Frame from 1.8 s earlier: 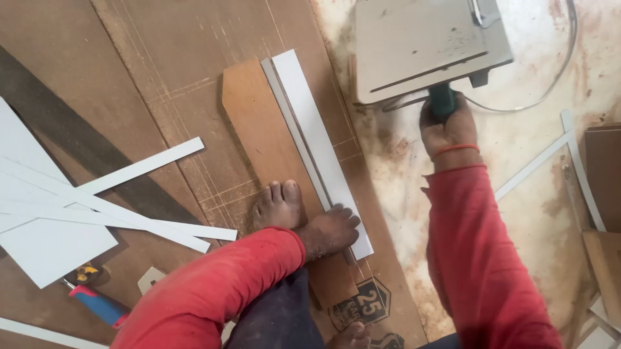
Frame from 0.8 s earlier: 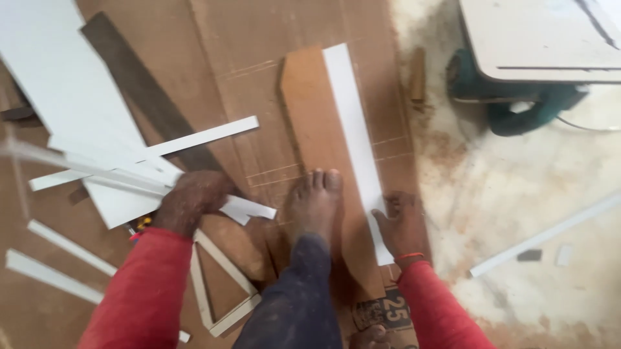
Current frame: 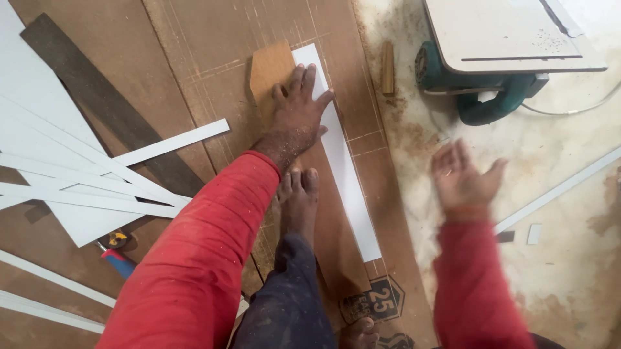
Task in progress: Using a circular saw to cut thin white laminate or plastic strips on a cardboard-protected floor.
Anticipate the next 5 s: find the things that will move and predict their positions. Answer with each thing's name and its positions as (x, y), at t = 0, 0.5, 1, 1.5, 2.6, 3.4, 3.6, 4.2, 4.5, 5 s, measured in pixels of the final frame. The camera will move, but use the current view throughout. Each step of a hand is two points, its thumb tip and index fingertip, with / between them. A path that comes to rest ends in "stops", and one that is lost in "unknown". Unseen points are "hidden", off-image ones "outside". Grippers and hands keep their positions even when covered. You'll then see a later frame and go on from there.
teal circular saw with flat base plate: (497, 56) (489, 55) (484, 217) (425, 272) (407, 225) (386, 164) (384, 161) (368, 114) (369, 114) (366, 110)
narrow white laminate piece: (338, 153) (340, 153) (338, 150) (338, 152) (345, 153) (337, 94) (331, 83) (366, 199) stops
left hand: (324, 131)/(330, 90) (309, 142)/(332, 94) (306, 140)/(325, 92) (307, 142)/(325, 93) (302, 143)/(316, 87) (292, 109)/(289, 52) (293, 110)/(290, 56) (290, 109)/(283, 52) (317, 183)/(317, 177) (339, 219)/(347, 199)
right hand: (508, 157)/(460, 140) (499, 97)/(498, 94) (493, 257)/(499, 237) (433, 330)/(434, 314) (403, 281)/(403, 263) (382, 216)/(379, 192) (382, 214)/(380, 191) (370, 164)/(372, 149) stops

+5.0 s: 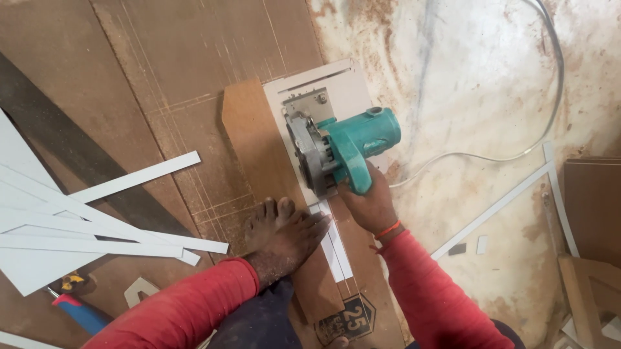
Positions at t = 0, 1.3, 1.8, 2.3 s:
teal circular saw with flat base plate: (335, 139) (385, 65) (414, 93) (416, 90)
narrow white laminate piece: (332, 242) (332, 242) (332, 242) (304, 171)
left hand: (315, 240)/(323, 220) (312, 229)/(321, 219) (327, 224)/(333, 216) (322, 237)/(333, 232)
right hand: (344, 185)/(345, 168) (432, 67)/(430, 78) (418, 137)/(413, 135) (333, 228)/(339, 213)

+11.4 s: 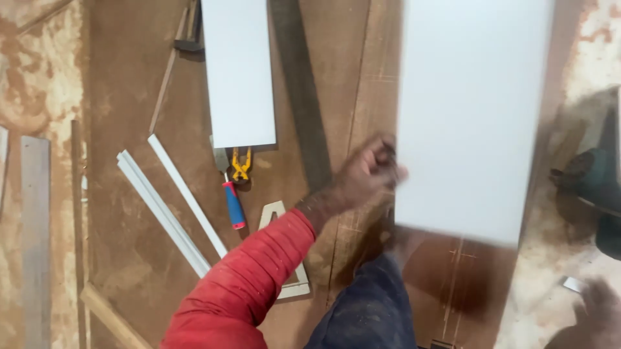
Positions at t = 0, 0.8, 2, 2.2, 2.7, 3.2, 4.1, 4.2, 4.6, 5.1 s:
teal circular saw with flat base plate: (597, 184) (597, 184) (597, 184) outside outside outside outside outside outside outside
wide white laminate sheet: (471, 107) (504, 220) (507, 211) stops
left hand: (403, 170)/(400, 157) (445, 203)/(455, 174) (456, 196)/(502, 154) (454, 195)/(500, 153) (451, 194)/(496, 154) (438, 191)/(495, 152) (446, 190)/(504, 151) (446, 191)/(502, 151) (454, 192)/(507, 149) (472, 156)/(513, 98)

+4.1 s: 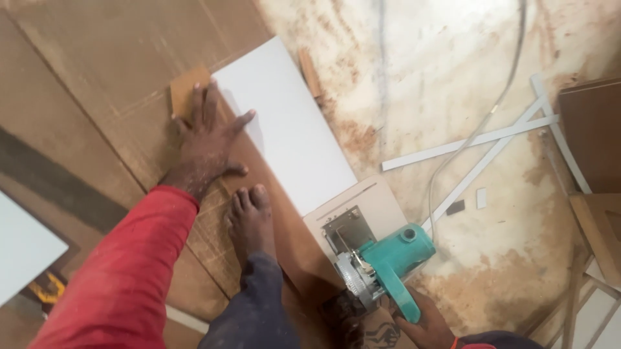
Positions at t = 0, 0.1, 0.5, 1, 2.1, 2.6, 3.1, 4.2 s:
teal circular saw with flat base plate: (374, 254) (370, 246) (339, 182) (325, 164) (285, 113) (274, 97) outside (393, 10)
thin white laminate strip: hidden hidden hidden hidden hidden hidden (276, 161) (61, 184)
left hand: (243, 173)/(253, 112) (243, 174)/(252, 113) (247, 171)/(250, 110) (231, 134)/(217, 68) (297, 234)/(297, 211) (300, 224)/(306, 208) (305, 220)/(305, 213) (214, 226)/(212, 232)
right hand: (397, 316)/(390, 292) (392, 309)/(387, 278) (353, 243)/(357, 216) (344, 225)/(342, 211) (311, 174)/(312, 164) (303, 150)/(303, 142) (240, 31)/(241, 30) (422, 53)/(406, 55)

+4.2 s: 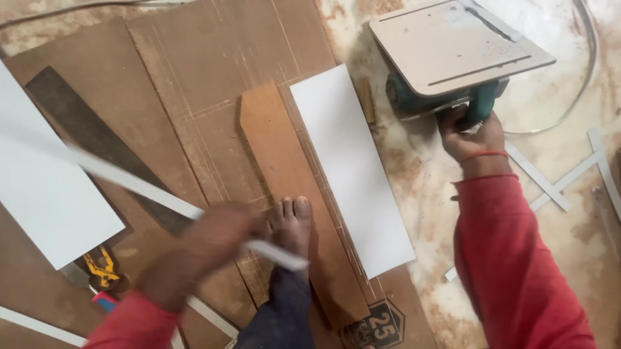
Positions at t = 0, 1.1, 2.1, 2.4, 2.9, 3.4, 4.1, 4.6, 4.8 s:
teal circular saw with flat base plate: (456, 60) (464, 57) (430, 287) (413, 283) (400, 280) (385, 228) (351, 141) (350, 145) (345, 131)
wide white laminate sheet: (353, 171) (349, 173) (341, 166) stops
thin white laminate strip: (146, 189) (105, 210) stops
left hand: (264, 242)/(260, 247) (305, 156)/(307, 88) (294, 159)/(288, 95) (293, 159)/(288, 94) (292, 156)/(287, 92) (294, 155)/(285, 86) (282, 155)/(264, 121) (337, 243)/(343, 225) (340, 245)/(345, 227)
right hand: (477, 99)/(460, 99) (485, 100)/(464, 96) (450, 348)/(453, 313) (435, 346)/(437, 313) (419, 338)/(421, 317) (391, 281)/(393, 260) (356, 187)/(360, 170) (356, 188)/(360, 171) (351, 171)/(355, 153)

